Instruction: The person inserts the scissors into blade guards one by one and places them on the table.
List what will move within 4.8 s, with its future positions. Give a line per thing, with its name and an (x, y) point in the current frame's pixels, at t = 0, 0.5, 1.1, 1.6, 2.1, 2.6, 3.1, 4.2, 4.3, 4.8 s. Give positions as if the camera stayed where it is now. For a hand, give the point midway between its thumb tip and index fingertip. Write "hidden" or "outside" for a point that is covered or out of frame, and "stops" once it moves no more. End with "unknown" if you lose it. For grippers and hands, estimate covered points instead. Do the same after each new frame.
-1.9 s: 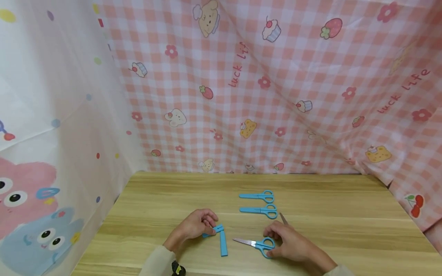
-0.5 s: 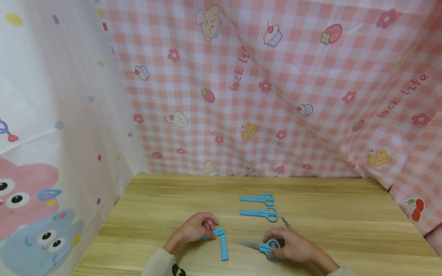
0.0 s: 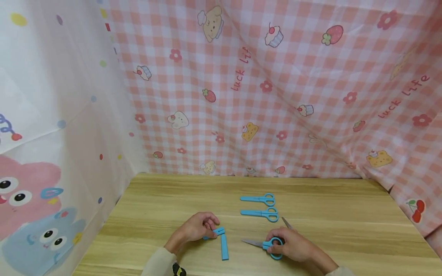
blue-handled scissors: (265, 245) (268, 243) (270, 235) (271, 230) (273, 226) (276, 221) (276, 219) (274, 215) stops
blue blade guard: (215, 233) (215, 232) (216, 230) (220, 224) (223, 221) (225, 217) (226, 214) (234, 212) stops
left hand: (217, 226) (217, 225) (219, 223) (221, 216) (222, 214) (225, 210) (227, 208) (234, 206) stops
right hand: (264, 244) (267, 240) (269, 232) (270, 227) (271, 221) (273, 217) (273, 213) (273, 209) stops

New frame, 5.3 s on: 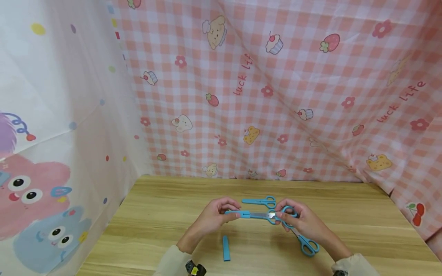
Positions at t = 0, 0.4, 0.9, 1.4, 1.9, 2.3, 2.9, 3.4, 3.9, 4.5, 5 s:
right hand: (273, 211) (272, 211) (269, 212) (268, 211) (267, 212) (266, 211) stops

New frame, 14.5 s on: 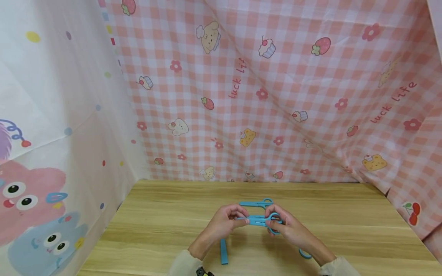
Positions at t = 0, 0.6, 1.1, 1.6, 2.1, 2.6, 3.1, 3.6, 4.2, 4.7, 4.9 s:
blue-handled scissors: (263, 222) (263, 222) (264, 224) (264, 224) (263, 226) (263, 227) (264, 232) stops
blue blade guard: (250, 221) (250, 221) (250, 223) (250, 223) (251, 225) (251, 226) (251, 231) stops
left hand: (247, 215) (248, 216) (247, 216) (247, 215) (244, 216) (244, 218) (244, 221) stops
right hand: (262, 216) (263, 217) (263, 218) (263, 219) (264, 219) (264, 220) (265, 224) stops

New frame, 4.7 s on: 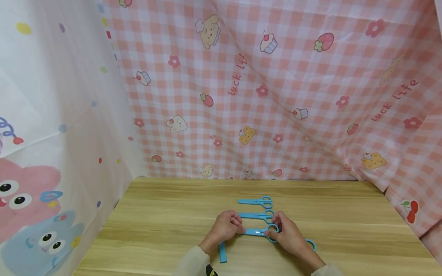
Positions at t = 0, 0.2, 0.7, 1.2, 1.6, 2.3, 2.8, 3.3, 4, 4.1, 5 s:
blue-handled scissors: (310, 243) (310, 243) (310, 243) (310, 243) (310, 243) (310, 243) (310, 243) (310, 243) (294, 233) stops
blue blade guard: (222, 251) (222, 251) (222, 251) (222, 251) (222, 251) (222, 251) (222, 251) (222, 251) (222, 249) (222, 249) (224, 242)
left hand: (242, 222) (241, 222) (241, 223) (242, 222) (242, 223) (234, 220) (227, 223) (226, 231) (227, 241) (226, 240) (228, 236)
right hand: (265, 223) (265, 223) (265, 223) (266, 222) (266, 221) (273, 219) (284, 222) (293, 230) (294, 234) stops

